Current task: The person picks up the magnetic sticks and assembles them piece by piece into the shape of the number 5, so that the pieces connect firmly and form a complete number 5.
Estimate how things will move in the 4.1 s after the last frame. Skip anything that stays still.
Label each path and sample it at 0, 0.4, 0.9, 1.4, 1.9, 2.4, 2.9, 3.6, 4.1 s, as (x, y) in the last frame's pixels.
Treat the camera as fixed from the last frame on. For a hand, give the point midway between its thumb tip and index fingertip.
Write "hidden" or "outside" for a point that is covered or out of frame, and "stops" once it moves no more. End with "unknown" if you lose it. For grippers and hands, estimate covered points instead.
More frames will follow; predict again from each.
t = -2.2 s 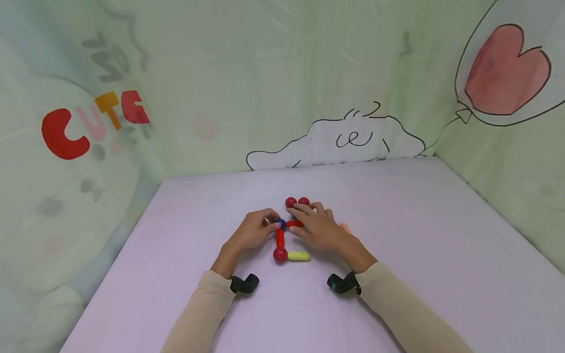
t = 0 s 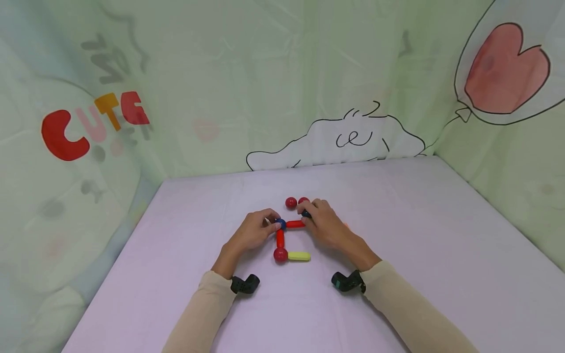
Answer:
dark blue magnetic ball: (306, 213) (314, 212) (313, 220) (314, 231) (317, 243) (314, 250) (313, 248) (314, 242) (315, 236)
multicolored stick-and-ball assembly: (281, 239) (281, 239) (281, 239) (281, 239) (281, 239) (281, 239) (281, 239) (282, 234) (281, 227)
right hand: (313, 217) (320, 216) (323, 225) (319, 234) (325, 251) (319, 259) (318, 257) (318, 251) (318, 242)

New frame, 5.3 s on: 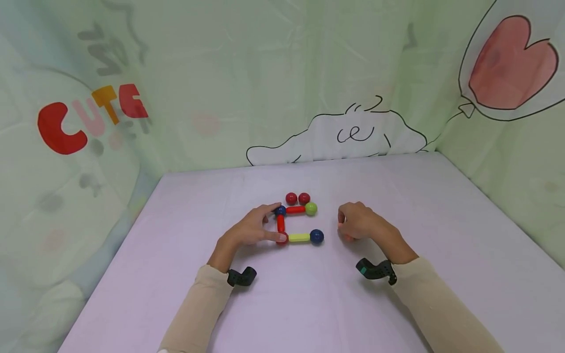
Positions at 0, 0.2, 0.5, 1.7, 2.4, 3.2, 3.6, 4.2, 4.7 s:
peach magnetic stick: (348, 236) (346, 240) (340, 244) (322, 256) stops
left hand: (297, 220) (297, 220) (297, 220) (298, 220) (299, 221) (294, 218) (282, 213) (306, 192) (310, 196)
right hand: (353, 227) (350, 230) (341, 234) (328, 236) (323, 222) (327, 218) stops

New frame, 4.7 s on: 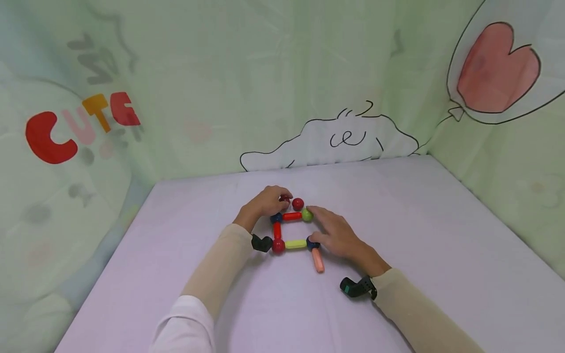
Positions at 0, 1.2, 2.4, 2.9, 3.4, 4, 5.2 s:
red magnetic ball: (284, 201) (276, 203) (294, 235) (301, 258) (314, 274) (323, 282) (324, 278)
left hand: (303, 201) (297, 202) (311, 236) (319, 259) (332, 278) (344, 284) (340, 278)

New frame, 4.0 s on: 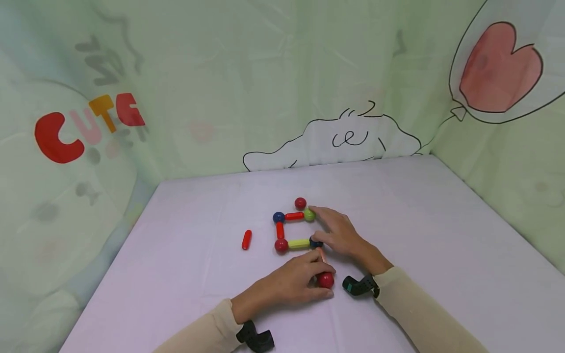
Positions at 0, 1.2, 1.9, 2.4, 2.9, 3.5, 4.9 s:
left hand: (346, 283) (343, 277) (341, 277) (316, 270) (291, 237) (272, 222) (262, 242)

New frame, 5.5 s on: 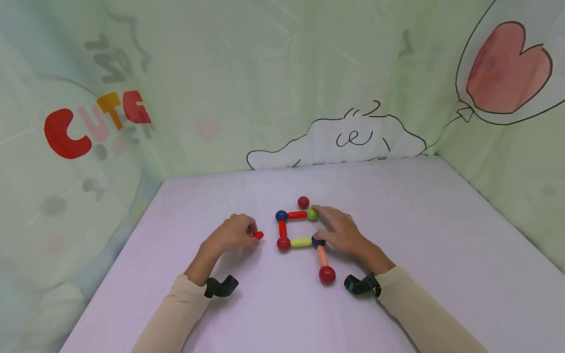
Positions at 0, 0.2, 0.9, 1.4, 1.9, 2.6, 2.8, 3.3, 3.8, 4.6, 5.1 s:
red magnetic ball: (304, 202) (304, 202) (304, 202) (304, 202) (304, 202) (304, 202) (304, 202) (304, 202) (304, 202) (301, 203) (284, 200)
red magnetic stick: (257, 236) (262, 238) (287, 253) (301, 262) (308, 273) stops
left hand: (270, 240) (276, 241) (302, 257) (315, 266) (324, 277) (321, 280) (320, 279) (309, 237) (304, 207) (319, 203) (305, 201)

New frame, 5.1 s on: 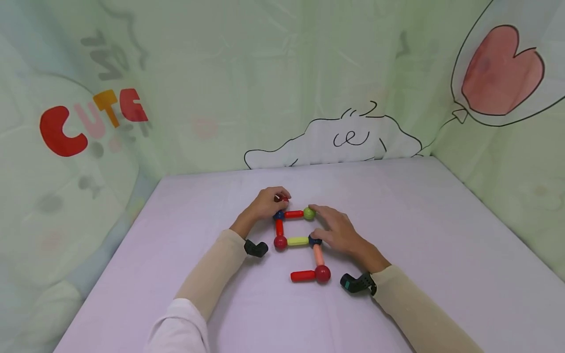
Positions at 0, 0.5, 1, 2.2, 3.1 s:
red magnetic ball: (281, 199) (261, 205) (263, 213) (273, 256) (284, 270)
left hand: (302, 200) (284, 206) (284, 216) (292, 258) (303, 274)

